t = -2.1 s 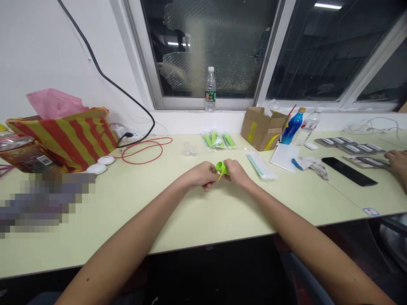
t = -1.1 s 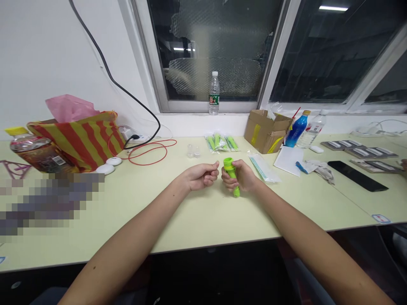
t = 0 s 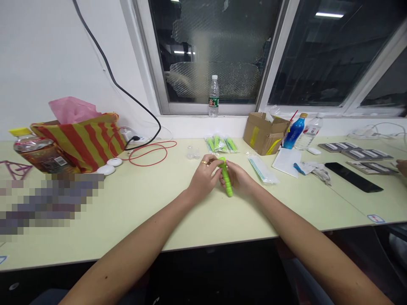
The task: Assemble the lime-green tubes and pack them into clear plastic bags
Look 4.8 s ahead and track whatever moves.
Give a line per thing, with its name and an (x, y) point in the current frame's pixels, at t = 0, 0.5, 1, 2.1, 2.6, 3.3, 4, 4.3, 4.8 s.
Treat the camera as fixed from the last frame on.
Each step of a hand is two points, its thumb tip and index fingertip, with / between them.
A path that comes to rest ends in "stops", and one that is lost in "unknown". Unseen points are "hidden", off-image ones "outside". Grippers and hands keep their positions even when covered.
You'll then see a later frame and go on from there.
lime-green tube: (226, 176) (231, 176) (231, 177) (231, 179) (233, 182) (230, 180) (220, 170) (223, 173) (223, 173)
left hand: (220, 170)/(224, 163) (222, 171)/(221, 160) (221, 168)/(224, 166) (224, 167)/(220, 171) (223, 167)/(225, 169) (223, 166)/(220, 167) (226, 171)/(220, 171) (222, 168)/(221, 169) (221, 167)/(219, 172)
right hand: (226, 162)/(220, 167) (226, 160)/(224, 167) (226, 167)/(224, 171) (224, 168)/(224, 175) (227, 169)/(222, 170) (224, 172)/(225, 176) (218, 174)/(224, 181) (219, 175)/(221, 180) (220, 176)/(219, 178)

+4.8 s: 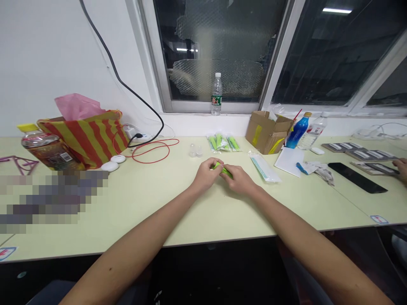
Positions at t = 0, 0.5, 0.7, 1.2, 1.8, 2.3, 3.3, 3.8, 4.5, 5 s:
lime-green tube: (225, 171) (232, 173) (234, 177) (234, 180) (233, 175) (233, 173) (233, 171) (231, 167) stops
clear plastic cap: (192, 150) (192, 150) (192, 150) (192, 150) (192, 150) (192, 150) (192, 150) (193, 149) (212, 159) (216, 161)
small clear nozzle piece: (198, 152) (198, 152) (198, 152) (198, 152) (198, 152) (205, 153) (218, 155) (220, 157) (219, 163) (221, 164)
left hand: (223, 165)/(221, 170) (223, 163)/(224, 163) (225, 165)/(224, 167) (224, 163)/(222, 170) (204, 151)/(203, 149) (207, 148)/(209, 147) (217, 152)/(218, 148) (198, 153)/(196, 145) (217, 161)/(208, 154) (220, 165)/(216, 155)
right hand: (222, 175)/(221, 176) (226, 167)/(226, 171) (227, 167)/(225, 172) (226, 168)/(224, 172) (229, 162)/(224, 169) (226, 164)/(227, 168) (224, 165)/(227, 169) (225, 166)/(226, 166) (221, 172)/(222, 166) (222, 171)/(222, 165)

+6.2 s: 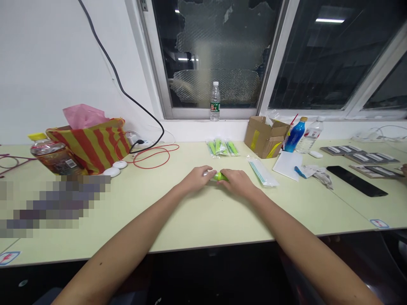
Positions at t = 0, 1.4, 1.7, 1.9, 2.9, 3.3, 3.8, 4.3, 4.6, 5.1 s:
lime-green tube: (222, 177) (221, 177) (227, 176) (223, 178) (226, 179) (225, 176) (222, 179) (240, 189) (224, 180) (226, 181)
left hand: (215, 174)/(213, 176) (214, 177)/(214, 175) (215, 173)/(212, 177) (216, 174)/(213, 178) (219, 181)/(220, 178) (217, 179)/(219, 175) (216, 184)/(215, 181) (221, 183)/(226, 180) (218, 183)/(219, 177) (220, 184)/(220, 180)
right hand: (218, 181)/(223, 178) (224, 180)/(222, 176) (221, 177)/(221, 174) (220, 183)/(222, 177) (221, 186)/(231, 187) (221, 180)/(227, 182) (220, 184)/(226, 184) (229, 185)/(229, 196) (220, 185)/(225, 183) (223, 188)/(228, 188)

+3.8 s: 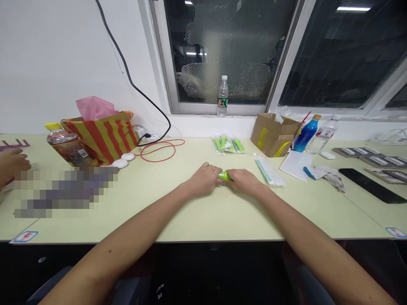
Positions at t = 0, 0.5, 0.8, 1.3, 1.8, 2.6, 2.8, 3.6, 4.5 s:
lime-green tube: (226, 176) (244, 187) (229, 177) (230, 178) (229, 165) (214, 151) (213, 150) (220, 157) (224, 158)
clear plastic bag: (270, 172) (270, 172) (270, 172) (270, 172) (265, 166) (239, 158) (240, 156) (235, 162) (233, 162)
clear plastic cap: hidden hidden hidden hidden (209, 166) (192, 152) (190, 152) (196, 152) (200, 152)
left hand: (221, 180)/(220, 177) (226, 180)/(231, 177) (222, 179)/(224, 174) (224, 181)/(224, 177) (220, 168)/(214, 165) (202, 149)/(199, 154) (200, 146)/(197, 154) (205, 153)/(203, 150) (208, 157)/(206, 150)
right hand: (225, 181)/(230, 181) (234, 183)/(233, 194) (225, 181)/(230, 180) (227, 185)/(233, 185) (258, 161)/(269, 158) (245, 168)/(242, 150) (247, 166)/(244, 148) (245, 172)/(239, 154) (245, 172)/(242, 159)

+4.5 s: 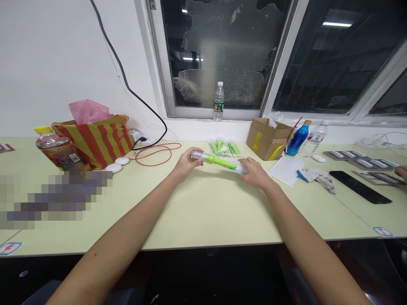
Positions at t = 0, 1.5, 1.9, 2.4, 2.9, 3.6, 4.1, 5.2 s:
clear plastic cap: (197, 156) (200, 156) (202, 157) (202, 157) (203, 157) (203, 157) (205, 157) (208, 161)
left hand: (204, 161)/(203, 153) (207, 160)/(204, 154) (208, 161)/(206, 155) (208, 160)/(204, 154) (208, 160)/(205, 154) (209, 161)/(206, 155) (210, 161)/(208, 154) (214, 167)/(213, 159)
right hand: (241, 175)/(238, 162) (235, 174)/(237, 167) (234, 175)/(237, 168) (234, 175)/(236, 170) (233, 175)/(236, 170) (233, 174)/(236, 168) (230, 174)/(233, 167) (227, 176)/(230, 166)

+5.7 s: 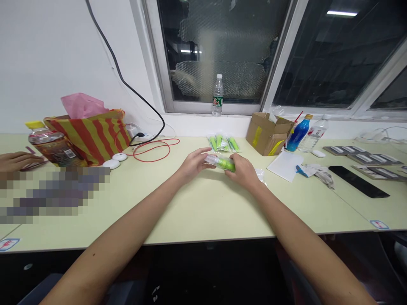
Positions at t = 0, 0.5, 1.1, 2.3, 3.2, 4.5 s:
lime-green tube: (226, 164) (228, 167) (226, 170) (229, 167) (243, 176) (220, 198)
clear plastic bag: (225, 164) (225, 166) (225, 170) (227, 167) (236, 174) (222, 198)
clear plastic cap: (211, 159) (214, 163) (211, 170) (215, 164) (217, 168) (219, 169)
left hand: (209, 154)/(213, 150) (210, 158)/(213, 155) (211, 164)/(211, 164) (211, 160)/(212, 158) (217, 168)/(217, 164) (216, 162)/(214, 164)
right hand: (227, 170)/(229, 161) (227, 171)/(227, 163) (225, 174)/(224, 166) (227, 172)/(226, 164) (220, 174)/(221, 167) (223, 162)/(225, 163)

